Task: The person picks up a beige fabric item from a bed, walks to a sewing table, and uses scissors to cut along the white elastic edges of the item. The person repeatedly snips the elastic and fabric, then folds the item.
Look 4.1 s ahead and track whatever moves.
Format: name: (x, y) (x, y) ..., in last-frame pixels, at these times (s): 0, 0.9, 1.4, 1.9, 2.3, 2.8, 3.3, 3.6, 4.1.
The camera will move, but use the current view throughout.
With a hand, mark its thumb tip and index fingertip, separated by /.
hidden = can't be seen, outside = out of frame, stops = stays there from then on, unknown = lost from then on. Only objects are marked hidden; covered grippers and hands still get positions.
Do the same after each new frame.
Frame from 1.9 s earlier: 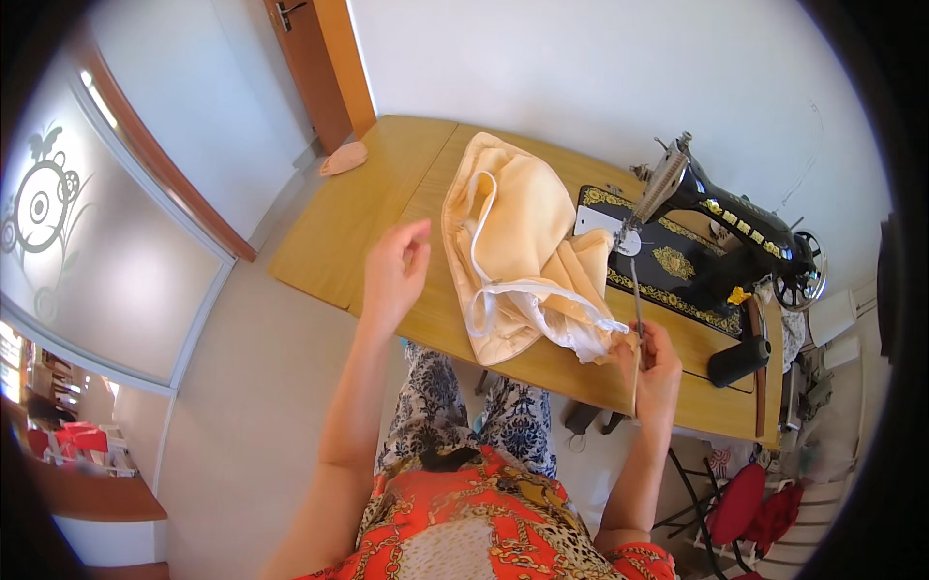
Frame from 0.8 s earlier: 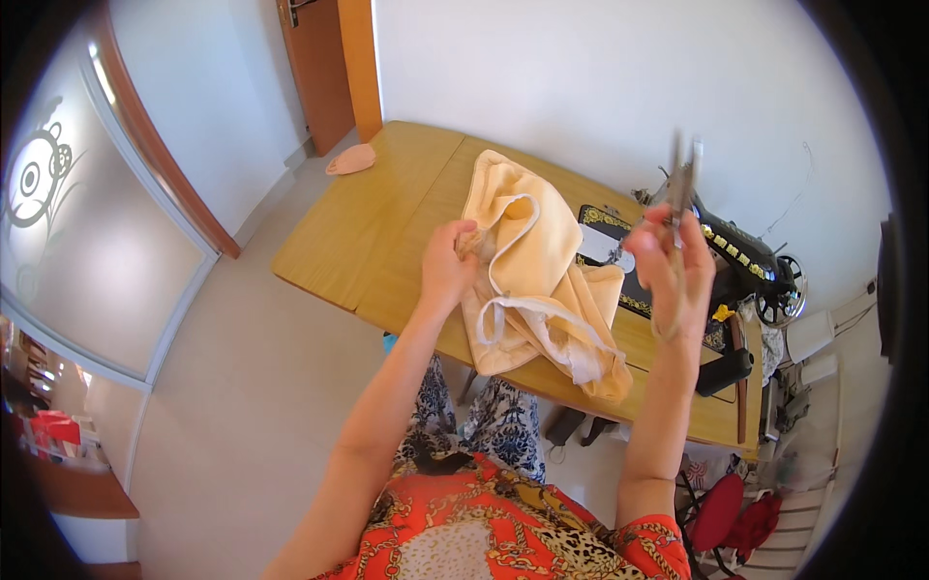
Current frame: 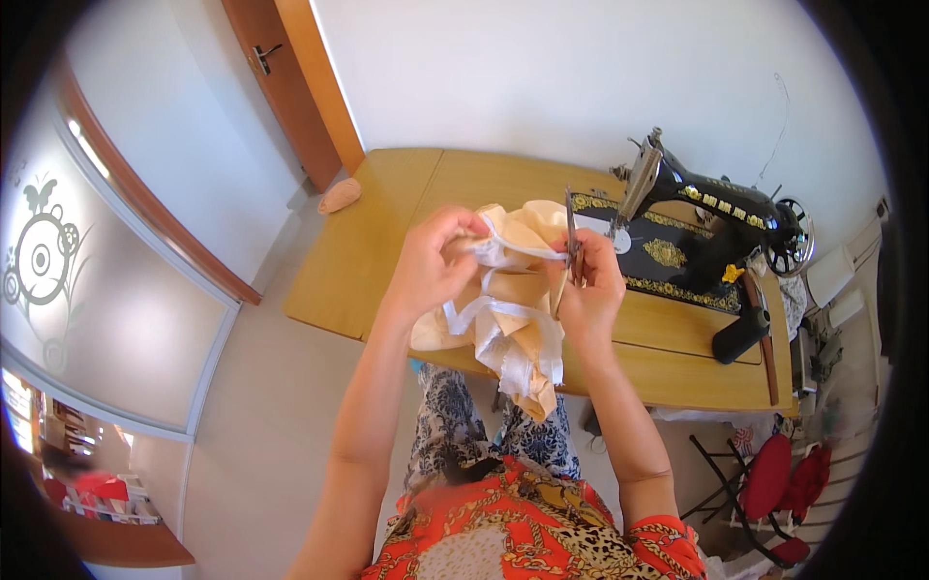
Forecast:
beige fabric cover with white elastic trim: (511, 287) (519, 292) (527, 277) (526, 276) (526, 277) (527, 279) (520, 284) (515, 274) (512, 273)
large metal scissors with tan handles: (570, 254) (556, 300) (529, 362) (523, 362) (524, 360) (525, 359) (573, 327) (543, 290) (518, 312)
left hand: (466, 251)/(477, 236) (475, 290)/(471, 289) (479, 289)/(477, 286) (481, 288)/(479, 285) (480, 291)/(479, 289) (481, 300)/(478, 296) (473, 295)/(472, 294) (488, 314)/(484, 311) (485, 320)/(483, 326)
right hand: (546, 255)/(564, 235) (535, 314)/(550, 289) (543, 374)/(507, 365) (535, 369)/(501, 371) (531, 368)/(500, 367) (531, 369)/(503, 372) (526, 353)/(535, 320) (500, 312)/(518, 284) (495, 323)/(513, 292)

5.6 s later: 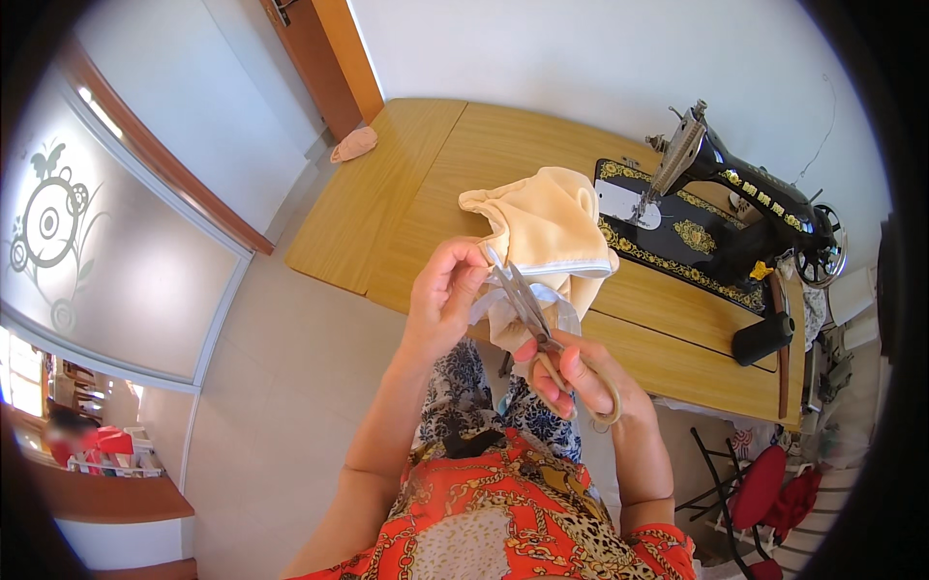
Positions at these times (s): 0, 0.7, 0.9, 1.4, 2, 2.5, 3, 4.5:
beige fabric cover with white elastic trim: (546, 246) (546, 247) (546, 249) (544, 251) (542, 250) (521, 232) (511, 231) (519, 241)
large metal scissors with tan handles: (547, 342) (546, 341) (549, 342) (546, 343) (544, 345) (560, 258) (581, 237) (530, 338)
left hand: (481, 268)/(481, 266) (480, 267)/(479, 268) (481, 268)/(481, 268) (481, 272)/(482, 268) (480, 272)/(479, 269) (493, 289)/(479, 289) (477, 284)/(468, 287) (453, 256)/(459, 260)
right hand: (570, 348)/(523, 361) (569, 345)/(525, 359) (569, 346)/(525, 358) (555, 356)/(522, 356) (535, 366)/(522, 352) (511, 267)/(540, 242) (536, 244)/(561, 226) (534, 355)/(519, 351)

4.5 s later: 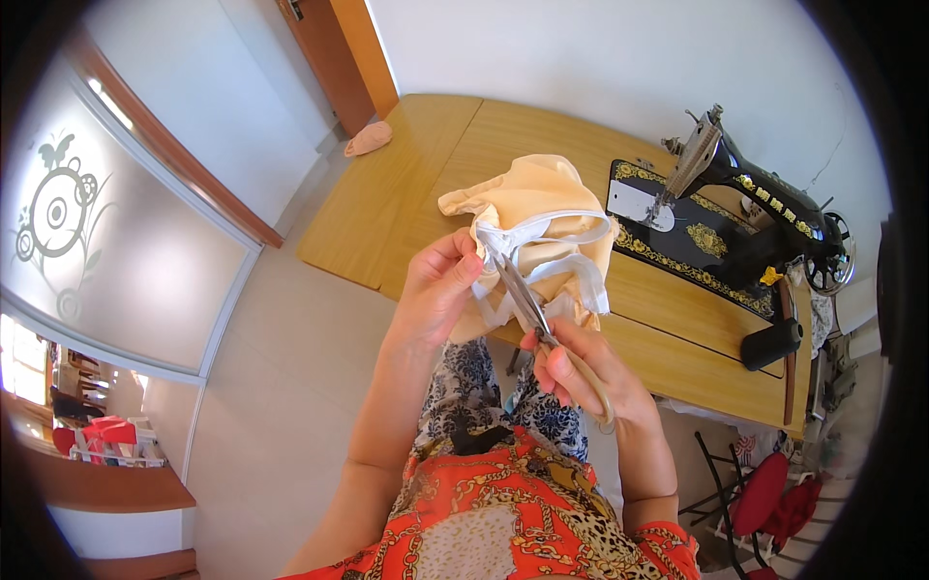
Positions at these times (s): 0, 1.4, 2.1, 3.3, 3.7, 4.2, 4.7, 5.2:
large metal scissors with tan handles: (546, 336) (545, 342) (592, 296) (562, 233) (535, 340) (532, 335) (528, 331) (570, 258)
left hand: (471, 253)/(476, 257) (488, 276)/(473, 279) (485, 271)/(470, 277) (479, 264)/(491, 252) (476, 245)/(482, 239) (469, 247)/(482, 231) (473, 251)/(482, 242) (481, 266)/(492, 257)
right hand: (550, 354)/(533, 349) (526, 358)/(530, 353) (532, 322)/(561, 275) (514, 260)/(534, 235) (537, 371)/(519, 350) (536, 356)/(517, 347) (531, 349)/(509, 344) (515, 282)/(545, 250)

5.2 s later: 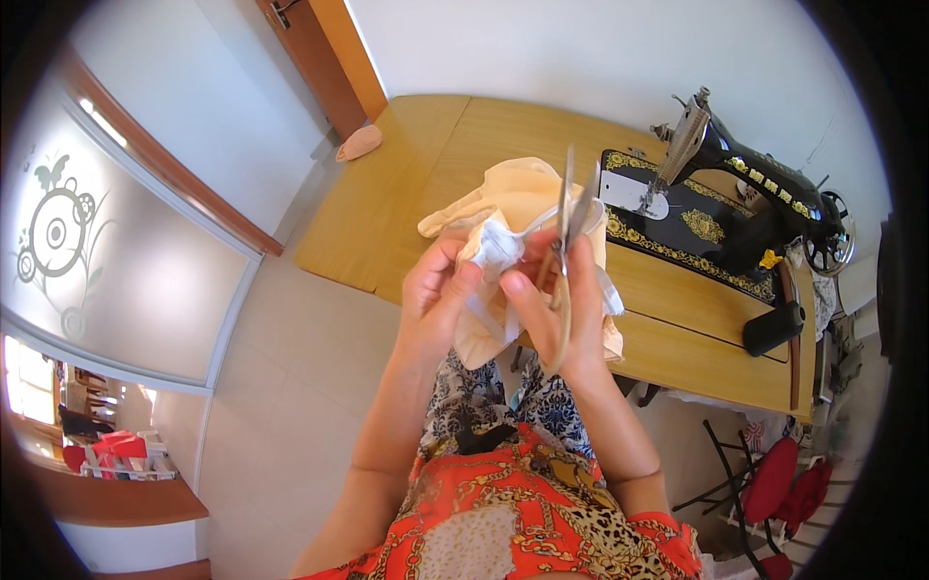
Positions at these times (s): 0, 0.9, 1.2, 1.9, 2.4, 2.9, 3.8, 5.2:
beige fabric cover with white elastic trim: (520, 244) (526, 253) (528, 253) (529, 252) (520, 254) (509, 252) (516, 250) (467, 164)
large metal scissors with tan handles: (562, 252) (526, 339) (525, 334) (522, 333) (568, 297) (537, 239) (590, 241) (711, 194)
left hand: (473, 264)/(484, 255) (443, 259)/(456, 231) (442, 261)/(454, 229) (445, 251)/(458, 242) (436, 264)/(449, 253) (438, 285)/(468, 276) (455, 271)/(457, 264) (273, 207)/(276, 187)
right hand: (508, 279)/(536, 245) (537, 363)/(512, 350) (532, 358)/(509, 346) (516, 355)/(504, 342) (524, 322)/(542, 280) (495, 266)/(508, 239) (535, 255)/(559, 218) (682, 190)/(703, 159)

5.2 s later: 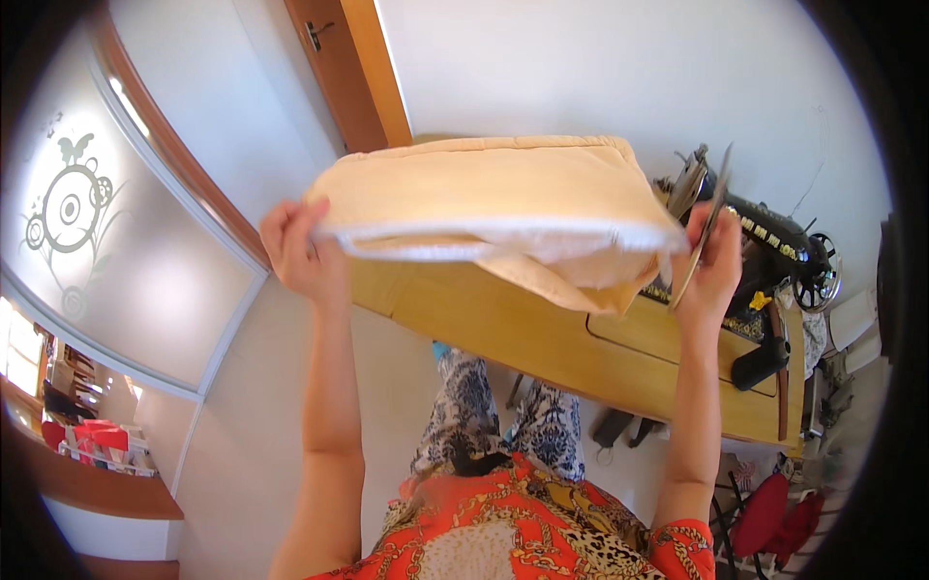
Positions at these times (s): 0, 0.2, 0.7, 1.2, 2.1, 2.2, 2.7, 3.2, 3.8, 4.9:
beige fabric cover with white elastic trim: (496, 206) (500, 287) (491, 293) (516, 293) (505, 281) (506, 281) (508, 283) (512, 283) (507, 301) (512, 300)
large metal scissors with tan handles: (703, 239) (666, 315) (677, 304) (695, 311) (539, 344) (540, 347) (582, 318) (568, 316) (660, 272) (548, 251)
left hand: (312, 224)/(320, 205) (369, 322)/(374, 309) (332, 238)/(329, 231) (503, 221)/(505, 222) (510, 329)/(498, 313) (505, 326)/(499, 310) (522, 321)/(500, 304) (508, 307)/(503, 308) (448, 316)/(433, 303) (481, 281)/(465, 275)
right hand: (677, 236)/(697, 209) (652, 325)/(664, 300) (648, 323)/(659, 298) (663, 327)/(676, 302) (533, 353)/(534, 336) (534, 353)/(535, 340) (560, 324)/(566, 307) (581, 317)/(575, 298) (643, 272)/(659, 262) (528, 259)/(540, 244)

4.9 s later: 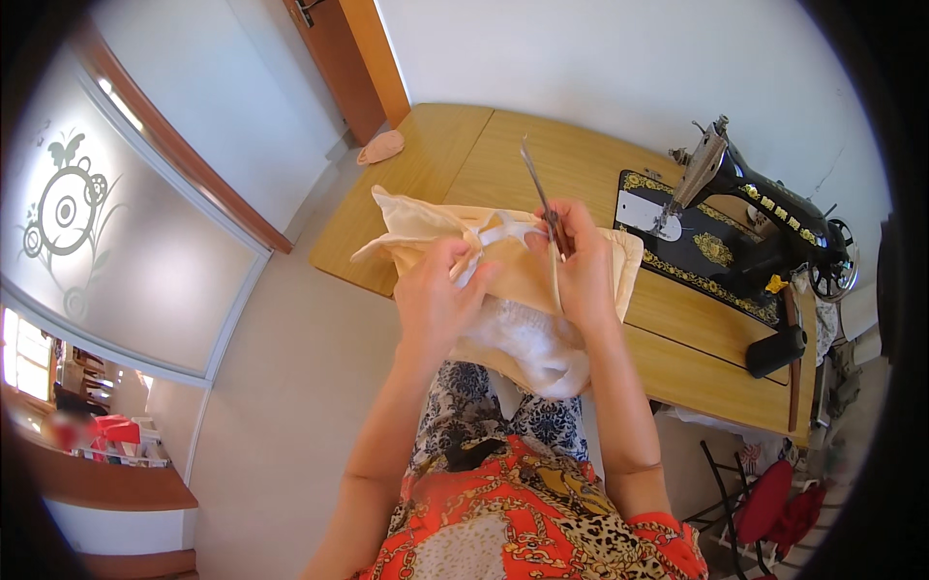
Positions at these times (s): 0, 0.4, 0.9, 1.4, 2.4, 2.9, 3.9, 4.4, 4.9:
beige fabric cover with white elastic trim: (514, 278) (517, 287) (509, 279) (508, 292) (516, 291) (519, 291) (521, 294) (507, 294) (504, 304)
large metal scissors with tan handles: (553, 225) (578, 245) (588, 276) (584, 267) (510, 359) (510, 358) (513, 362) (616, 289) (503, 258)
left hand: (480, 258)/(462, 252) (471, 274)/(454, 255) (493, 257)/(512, 254) (448, 282)/(469, 271) (451, 277)/(485, 269) (456, 281)/(487, 272) (460, 282)/(487, 273) (445, 286)/(472, 281) (458, 280)/(447, 274)
right hand: (531, 233)/(543, 217) (556, 253)/(566, 236) (555, 283)/(570, 262) (559, 271)/(570, 255) (513, 363)/(494, 385) (516, 360)/(496, 390) (500, 371)/(498, 372) (564, 308)/(576, 278) (489, 275)/(487, 252)

